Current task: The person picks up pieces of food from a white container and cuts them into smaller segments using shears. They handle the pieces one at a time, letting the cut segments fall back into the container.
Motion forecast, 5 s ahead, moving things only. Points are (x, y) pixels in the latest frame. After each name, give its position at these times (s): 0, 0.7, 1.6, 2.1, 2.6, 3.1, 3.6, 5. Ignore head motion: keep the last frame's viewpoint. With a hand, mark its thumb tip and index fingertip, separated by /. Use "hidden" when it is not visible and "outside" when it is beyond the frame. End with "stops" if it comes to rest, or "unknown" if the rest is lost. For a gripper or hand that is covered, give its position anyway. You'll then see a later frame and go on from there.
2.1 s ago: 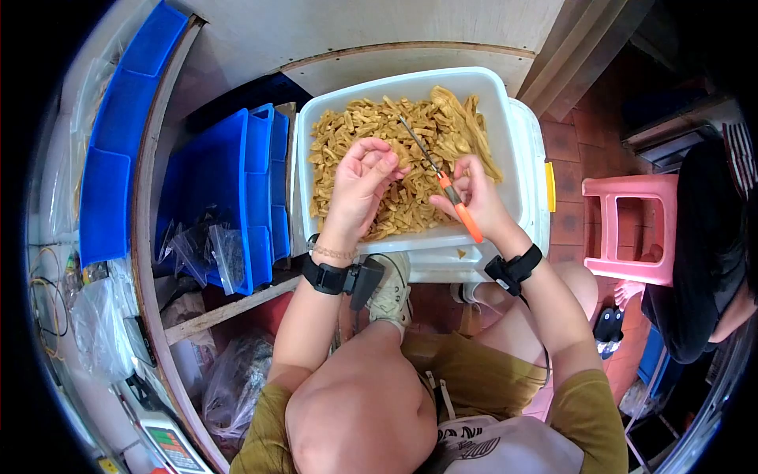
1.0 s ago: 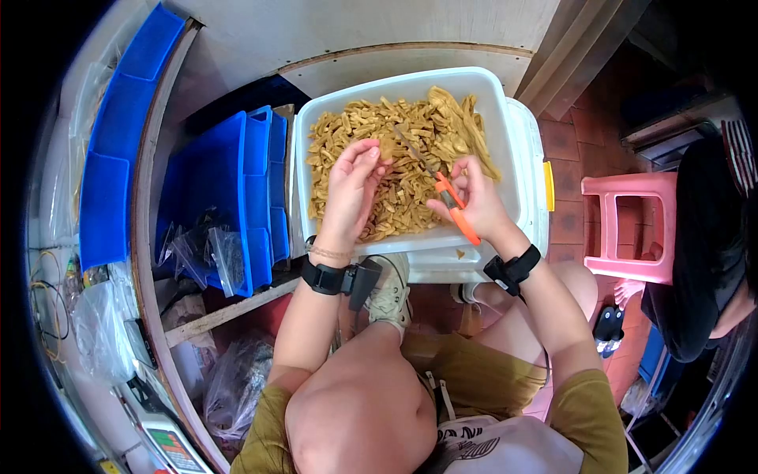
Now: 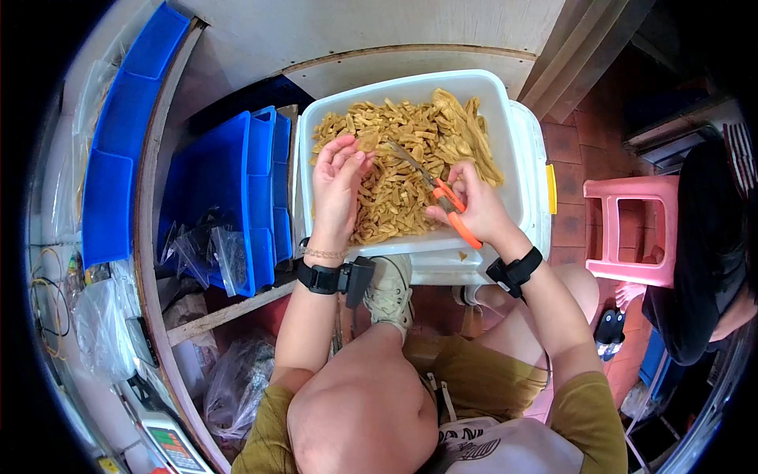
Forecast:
orange-handled shears: (437, 188) (430, 204) (432, 200) (433, 197) stops
left hand: (359, 149)/(352, 134) (353, 150)/(360, 136) (365, 153)/(367, 139) (365, 155)/(371, 135) (367, 135)/(377, 119) (365, 139)/(371, 120) (372, 139)/(375, 123) (378, 153)/(376, 136)
right hand: (431, 211)/(454, 179) (427, 232)/(445, 192) (426, 225)/(445, 190) (428, 219)/(449, 192) (429, 211)/(456, 184) (430, 213)/(453, 184) (433, 213)/(441, 174) (429, 214)/(449, 187)

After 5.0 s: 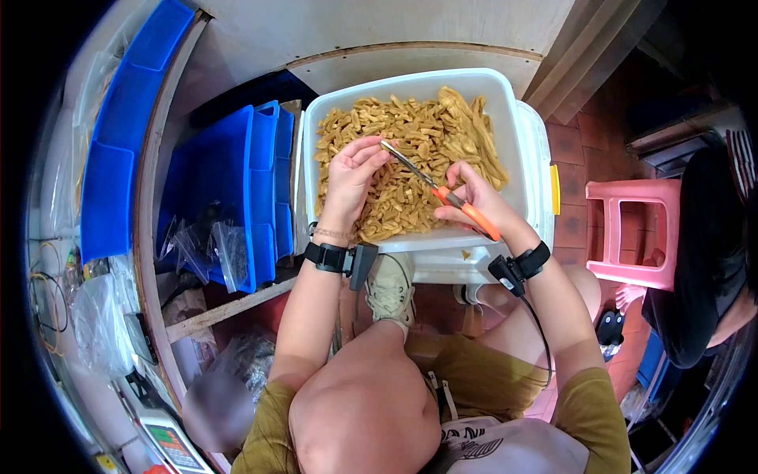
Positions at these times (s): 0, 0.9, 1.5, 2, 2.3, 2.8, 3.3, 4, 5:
orange-handled shears: (439, 191) (441, 186) (442, 190) (442, 189) (441, 187) (453, 170) (545, 157) (518, 208) (530, 186)
left hand: (384, 150)/(382, 133) (394, 148)/(396, 151) (400, 156)/(406, 159) (403, 158)/(408, 160) (414, 167)/(417, 170) (388, 152)/(386, 142) (440, 226)/(441, 212) (434, 223)/(435, 221) (432, 217)/(432, 210)
right hand: (435, 212)/(454, 185) (438, 202)/(454, 178) (437, 205)/(454, 178) (436, 208)/(458, 182) (438, 206)/(461, 180) (447, 185)/(463, 172) (549, 175)/(576, 150) (525, 218)/(540, 190) (544, 220)/(566, 172)

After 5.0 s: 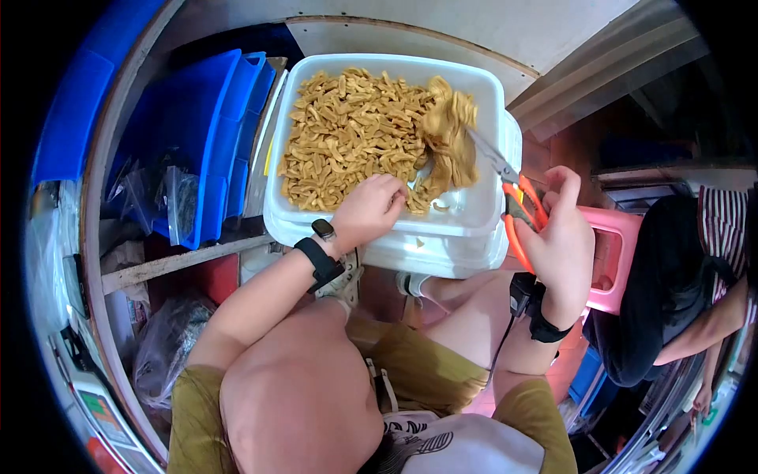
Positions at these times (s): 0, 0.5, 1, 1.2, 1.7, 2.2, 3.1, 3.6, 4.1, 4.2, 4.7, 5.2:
orange-handled shears: (510, 184) (484, 172) (455, 201) (454, 206) (428, 197) (450, 163) (423, 175) (421, 184) stops
long folded tan food strip: (448, 128) (441, 124) (391, 137) (374, 122) (353, 103) (357, 127) (384, 156) (372, 158) (384, 166) (382, 166) (362, 157) (368, 155)
left hand: (400, 197)/(401, 191) (392, 175)/(393, 178) (365, 117)/(407, 135) (369, 117)/(394, 113) (344, 78)/(363, 80) (359, 113)/(365, 119) (386, 145)/(396, 143) (373, 146)/(379, 147) (389, 159)/(397, 156) (386, 158)/(395, 155) (364, 145)/(367, 143) (368, 146)/(368, 136)
right hand: (518, 219)/(548, 178) (494, 200)/(522, 162) (482, 231)/(498, 182) (483, 243)/(499, 192) (458, 220)/(466, 175) (437, 195)/(480, 164) (413, 204)/(452, 165) (418, 212)/(450, 177) (410, 214)/(448, 181) (414, 214)/(450, 181) (420, 214)/(457, 181) (418, 221)/(456, 182)

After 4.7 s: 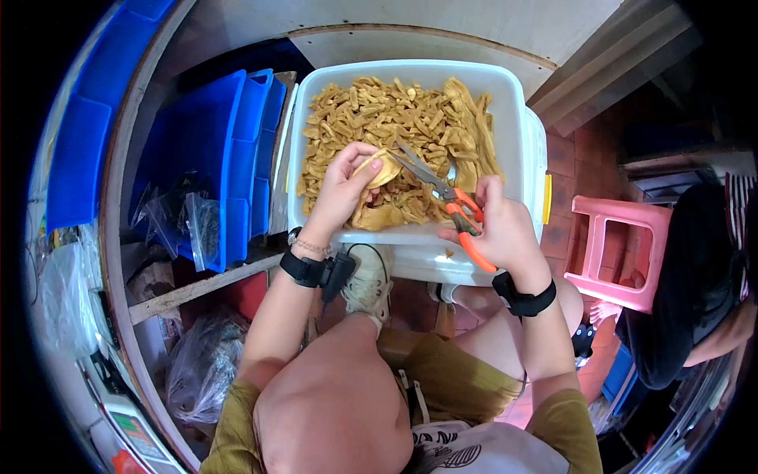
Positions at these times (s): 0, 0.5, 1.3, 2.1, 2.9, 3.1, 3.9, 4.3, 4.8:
orange-handled shears: (449, 197) (448, 201) (441, 203) (441, 198) (449, 192) (445, 200) (444, 202) (435, 207) (437, 211)
left hand: (382, 161)/(385, 158) (385, 163)/(385, 151) (383, 162)/(384, 155) (389, 164)/(393, 164) (383, 168)/(390, 165) (375, 159)/(384, 154) (394, 175)/(404, 167) (372, 171)/(381, 163) (381, 182)/(389, 175)
right hand: (445, 230)/(482, 192) (443, 238)/(481, 194) (436, 233)/(475, 198) (441, 223)/(475, 195) (444, 222)/(482, 194) (437, 236)/(479, 200) (432, 241)/(474, 201) stops

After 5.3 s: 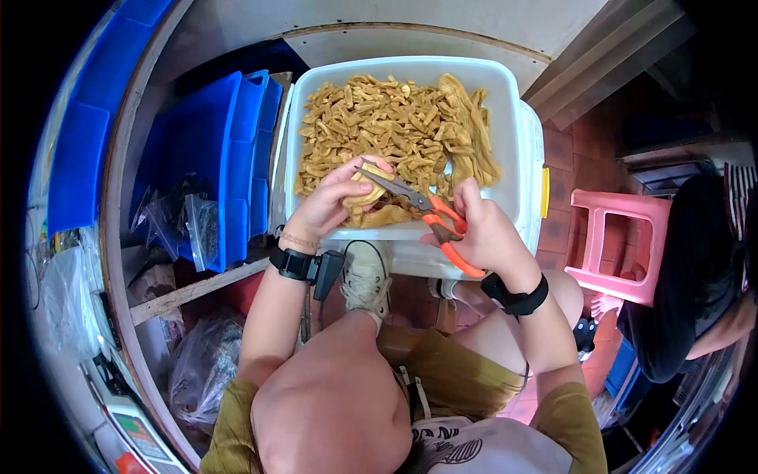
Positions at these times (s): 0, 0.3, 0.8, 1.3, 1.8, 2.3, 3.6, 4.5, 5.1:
orange-handled shears: (425, 206) (427, 207) (427, 209) (428, 208) (431, 212) (431, 207) (450, 168) (442, 170) (444, 170)
long folded tan food strip: (366, 193) (366, 196) (367, 201) (371, 205) (367, 203) (367, 199) (393, 208) (387, 200) (382, 193)
left hand: (371, 183)/(385, 164) (374, 185)/(388, 167) (381, 190)/(393, 176) (392, 195)/(399, 184) (383, 197)/(399, 186) (380, 178)/(396, 169) (400, 174)/(400, 178) outside (388, 145)/(394, 165)
right hand: (428, 235)/(460, 201) (429, 236)/(460, 200) (431, 239)/(461, 203) (431, 241)/(465, 201) (443, 235)/(459, 200) (436, 233)/(465, 202) (443, 197)/(479, 178) (451, 201)/(473, 176) (450, 198)/(473, 175)

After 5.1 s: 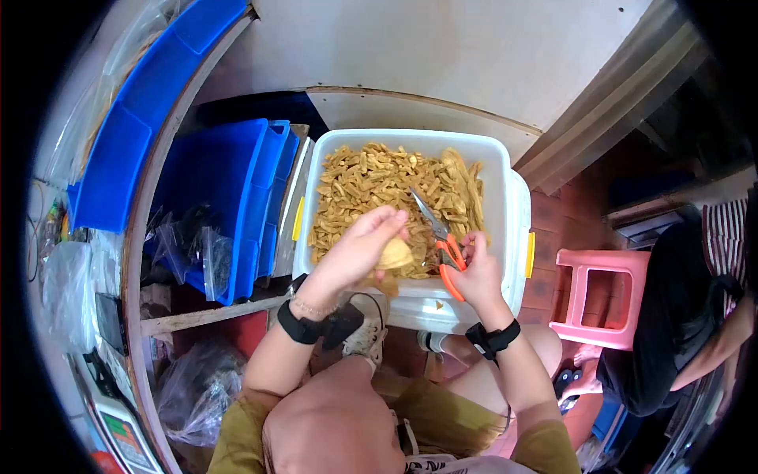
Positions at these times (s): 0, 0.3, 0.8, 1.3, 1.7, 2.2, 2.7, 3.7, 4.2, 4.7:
orange-handled shears: (442, 236) (440, 237) (434, 247) (433, 250) (430, 253) (433, 235) (435, 234) (435, 241) stops
long folded tan food strip: (393, 255) (389, 237) (380, 217) (386, 226) (384, 222) (391, 212) (390, 214) (404, 225) stops
left hand: (401, 217)/(404, 233) (392, 234)/(397, 211) (378, 213)/(374, 193) (387, 222)/(383, 205) (381, 218)/(374, 200) (392, 206)/(390, 191) (395, 198)/(402, 200) (405, 218)/(406, 222) stops
right hand: (445, 261)/(466, 241) (440, 260)/(464, 241) (428, 276)/(458, 242) (428, 278)/(455, 246) (427, 280)/(452, 249) (427, 263)/(458, 233) (428, 257)/(461, 236) (427, 265)/(455, 240) stops

